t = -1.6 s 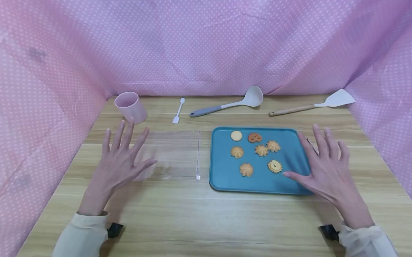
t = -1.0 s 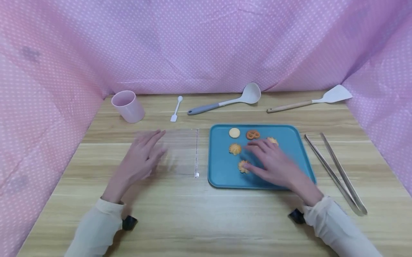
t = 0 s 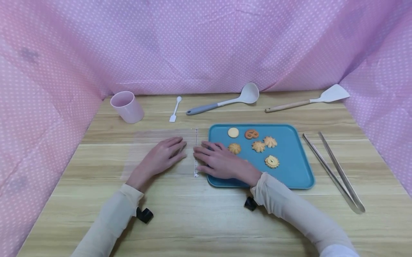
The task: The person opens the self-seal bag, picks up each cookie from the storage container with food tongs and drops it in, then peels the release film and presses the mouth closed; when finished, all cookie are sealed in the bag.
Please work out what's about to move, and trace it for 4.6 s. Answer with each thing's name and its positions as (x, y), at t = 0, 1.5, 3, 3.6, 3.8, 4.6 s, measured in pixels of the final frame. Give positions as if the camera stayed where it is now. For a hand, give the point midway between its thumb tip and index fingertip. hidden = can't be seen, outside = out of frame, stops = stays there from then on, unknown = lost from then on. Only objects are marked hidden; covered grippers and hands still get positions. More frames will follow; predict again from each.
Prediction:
left hand: (184, 150) (185, 149) (183, 149) (175, 146) (171, 142) (174, 147)

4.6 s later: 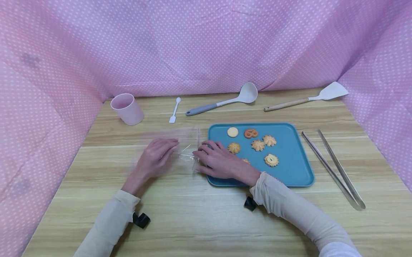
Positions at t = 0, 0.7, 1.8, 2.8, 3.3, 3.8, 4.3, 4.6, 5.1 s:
metal food tongs: (336, 171) (336, 171) (336, 171) (336, 171) (336, 169) (336, 169) (335, 166) (332, 163) (311, 154)
right hand: (193, 162) (204, 159) (286, 148) (337, 160) (335, 164) (337, 165) (337, 163) (333, 161) (313, 156)

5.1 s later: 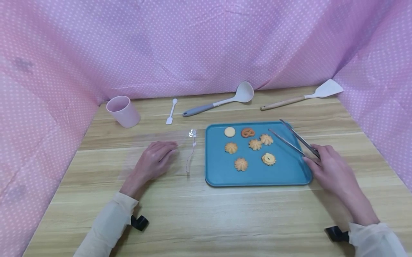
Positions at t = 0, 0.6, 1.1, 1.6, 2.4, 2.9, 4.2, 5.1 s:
metal food tongs: (307, 152) (281, 149) (267, 147) (264, 146) (263, 146) (262, 146) (244, 149) (222, 152)
plain round pale cookie: (230, 132) (230, 132) (230, 132) (230, 132) (230, 132) (228, 132) (206, 140) (184, 148)
right hand: (310, 153) (280, 149) (267, 146) (262, 147) (262, 146) (262, 146) (243, 150) (220, 155)

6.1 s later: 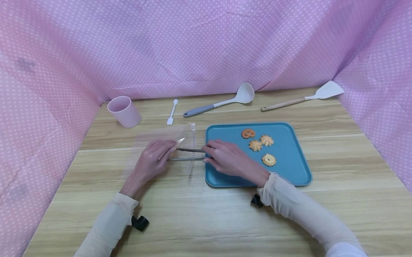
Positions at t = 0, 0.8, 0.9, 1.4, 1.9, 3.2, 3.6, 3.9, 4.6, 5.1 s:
metal food tongs: (204, 155) (204, 154) (205, 154) (215, 152) (239, 149) (282, 148) stops
right hand: (201, 156) (201, 156) (202, 155) (211, 153) (236, 149) (281, 149) stops

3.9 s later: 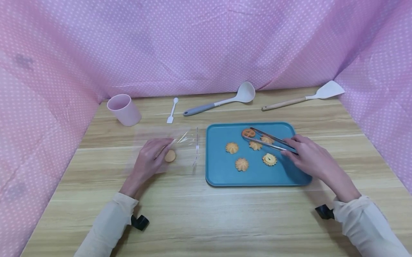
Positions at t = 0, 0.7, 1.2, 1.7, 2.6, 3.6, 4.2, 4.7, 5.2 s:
metal food tongs: (284, 148) (283, 147) (282, 147) (278, 145) (257, 146) (235, 148) (223, 148) (214, 149) (208, 149)
brown pretzel-shaped cookie: (248, 133) (248, 133) (247, 133) (242, 133) (219, 136) (196, 142) (185, 145) (178, 145) (174, 144)
right hand: (283, 147) (284, 147) (283, 147) (279, 147) (256, 148) (232, 150) (219, 151) (210, 152) (203, 150)

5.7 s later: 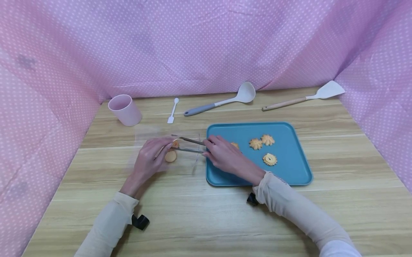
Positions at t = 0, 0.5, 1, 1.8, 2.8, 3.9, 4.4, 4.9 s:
metal food tongs: (206, 148) (220, 150) (239, 153) (264, 155) (269, 155) (265, 151) (251, 150) (237, 150)
golden flower-shaped cookie: (234, 146) (234, 146) (234, 146) (234, 146) (232, 147) (227, 145) (213, 145) (199, 147)
right hand: (201, 149) (216, 151) (236, 154) (263, 156) (270, 158) (266, 154) (251, 152) (235, 151)

